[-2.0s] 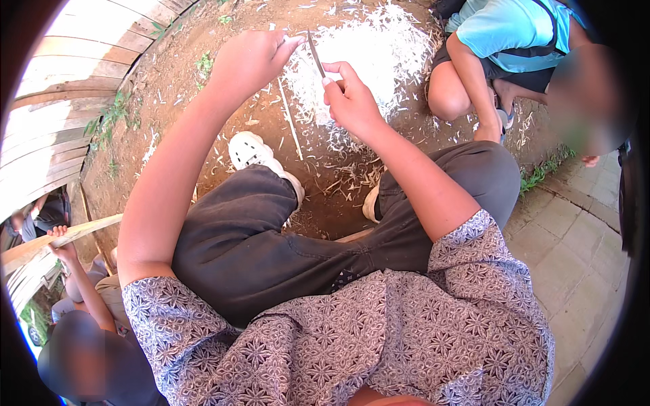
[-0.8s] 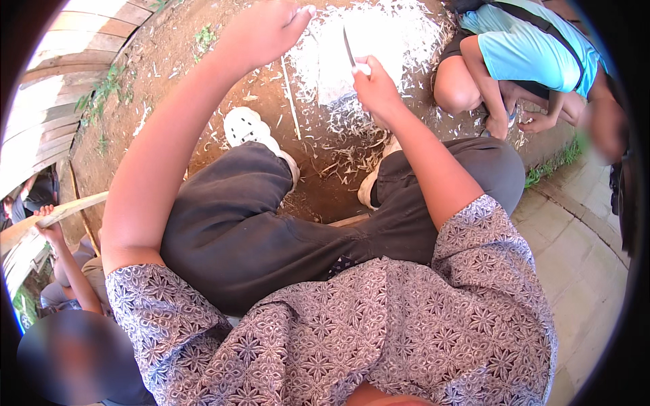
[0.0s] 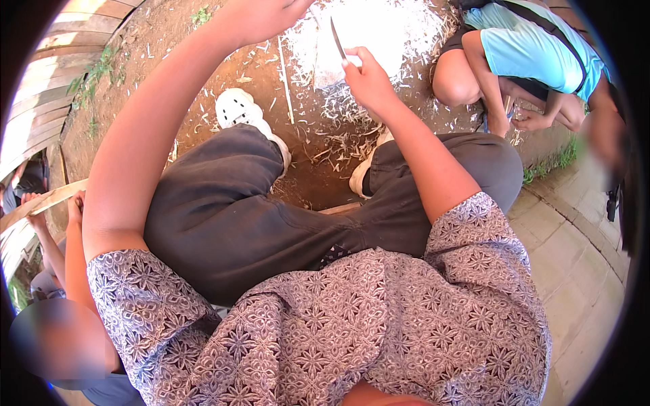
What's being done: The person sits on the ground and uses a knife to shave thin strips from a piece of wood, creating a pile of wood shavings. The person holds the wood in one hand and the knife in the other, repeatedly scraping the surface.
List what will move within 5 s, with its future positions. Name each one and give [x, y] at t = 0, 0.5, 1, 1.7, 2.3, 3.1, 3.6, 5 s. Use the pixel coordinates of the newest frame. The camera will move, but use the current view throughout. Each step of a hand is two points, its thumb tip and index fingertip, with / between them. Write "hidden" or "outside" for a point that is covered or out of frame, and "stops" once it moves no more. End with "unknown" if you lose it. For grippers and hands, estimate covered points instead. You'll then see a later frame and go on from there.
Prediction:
curved knife with wooden handle: [342, 54] [350, 75] [348, 68] [337, 51] [330, 37] [347, 60] [349, 35] [350, 44]
thin pale wood strip: [323, 19] [323, 19] [324, 21] [308, 8] [316, 9] [311, 9] [325, 30] [319, 32]
left hand: outside/[283, 9] outside/[285, 9] outside/[289, 6] outside/[280, 4] [306, 1]/[288, 7] outside/[285, 7] [320, 15]/[305, 15] [306, 25]/[295, 23]
right hand: [341, 65]/[342, 59] [352, 80]/[352, 72] [349, 72]/[349, 64] [340, 63]/[339, 55] [329, 49]/[332, 41] [347, 63]/[348, 60] [339, 39]/[340, 50] [337, 52]/[338, 54]

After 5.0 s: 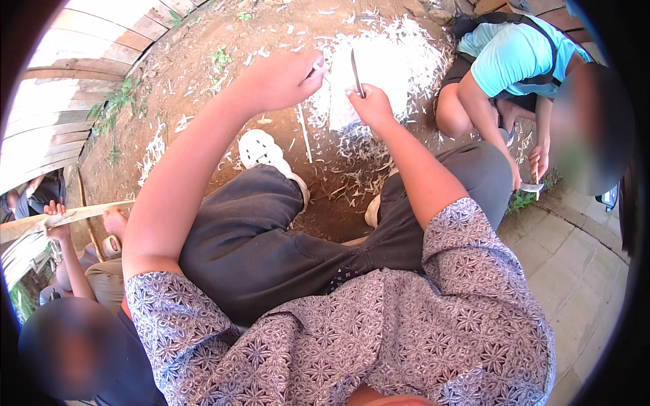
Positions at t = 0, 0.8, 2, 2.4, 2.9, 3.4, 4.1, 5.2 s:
thin pale wood strip: [331, 77] [345, 73] [343, 76] [342, 76] [340, 78] [346, 76] [334, 68] [331, 59]
left hand: [321, 74]/[311, 72] [341, 71]/[329, 62] [333, 63]/[326, 60] [340, 67]/[325, 61] [337, 67]/[324, 61] [338, 68]/[323, 62] [330, 62]/[317, 55] [325, 51]/[310, 47]
right hand: [347, 94]/[348, 96] [353, 103]/[355, 90] [348, 83]/[349, 84] [347, 84]/[352, 85] [345, 90]/[346, 80] [352, 84]/[354, 88] [345, 96]/[349, 85] [356, 99]/[361, 91]

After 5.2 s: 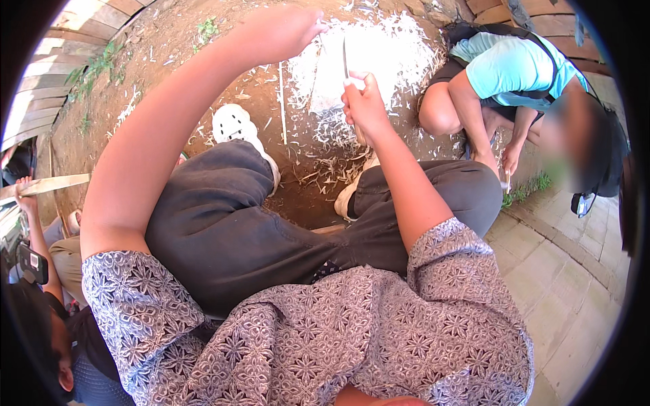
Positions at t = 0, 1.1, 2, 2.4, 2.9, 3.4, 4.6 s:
curved knife with wooden handle: [346, 77] [344, 96] [352, 75] [366, 75] [350, 73] [364, 66] [342, 87]
thin pale wood strip: [327, 39] [328, 43] [331, 63] [337, 56] [328, 56] [333, 44] [342, 51]
left hand: [322, 29]/[307, 24] [324, 31]/[313, 27] [330, 47]/[318, 43] [323, 46]/[315, 41] [323, 43]/[313, 39] [327, 43]/[315, 39] [341, 38]/[331, 35]
right hand: [344, 83]/[349, 77] [341, 103]/[347, 96] [337, 74]/[338, 80] [350, 71]/[350, 73] [331, 71]/[334, 70] [352, 62]/[351, 68] [337, 94]/[342, 86]

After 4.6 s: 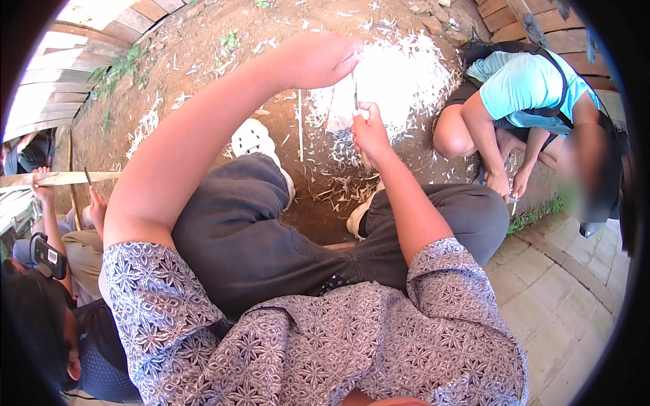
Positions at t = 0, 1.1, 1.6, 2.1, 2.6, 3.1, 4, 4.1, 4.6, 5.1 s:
curved knife with wooden handle: [357, 107] [358, 90] [368, 109] [363, 111] [367, 90] [364, 90] [361, 102] [361, 103] [373, 109] [366, 118]
thin pale wood strip: [356, 73] [350, 62] [353, 66] [353, 70] [345, 65] [345, 69] [357, 85] [359, 85] [356, 73] [351, 79]
left hand: [356, 60]/[346, 57] [350, 54]/[331, 51] [354, 53]/[342, 51] [360, 56]/[339, 56] [341, 48]/[319, 52] [350, 50]/[333, 51] [353, 84]/[346, 83] [355, 82]/[346, 81] [354, 65]/[345, 61] [348, 66]/[339, 62]
right hand: [352, 113]/[358, 106] [355, 96]/[357, 92] [362, 115]/[366, 114] [357, 117]/[362, 114] [361, 92]/[366, 90] [354, 95]/[362, 88] [357, 121]/[365, 100] [357, 123]/[362, 103] [368, 126]/[374, 112] [363, 134]/[370, 121]

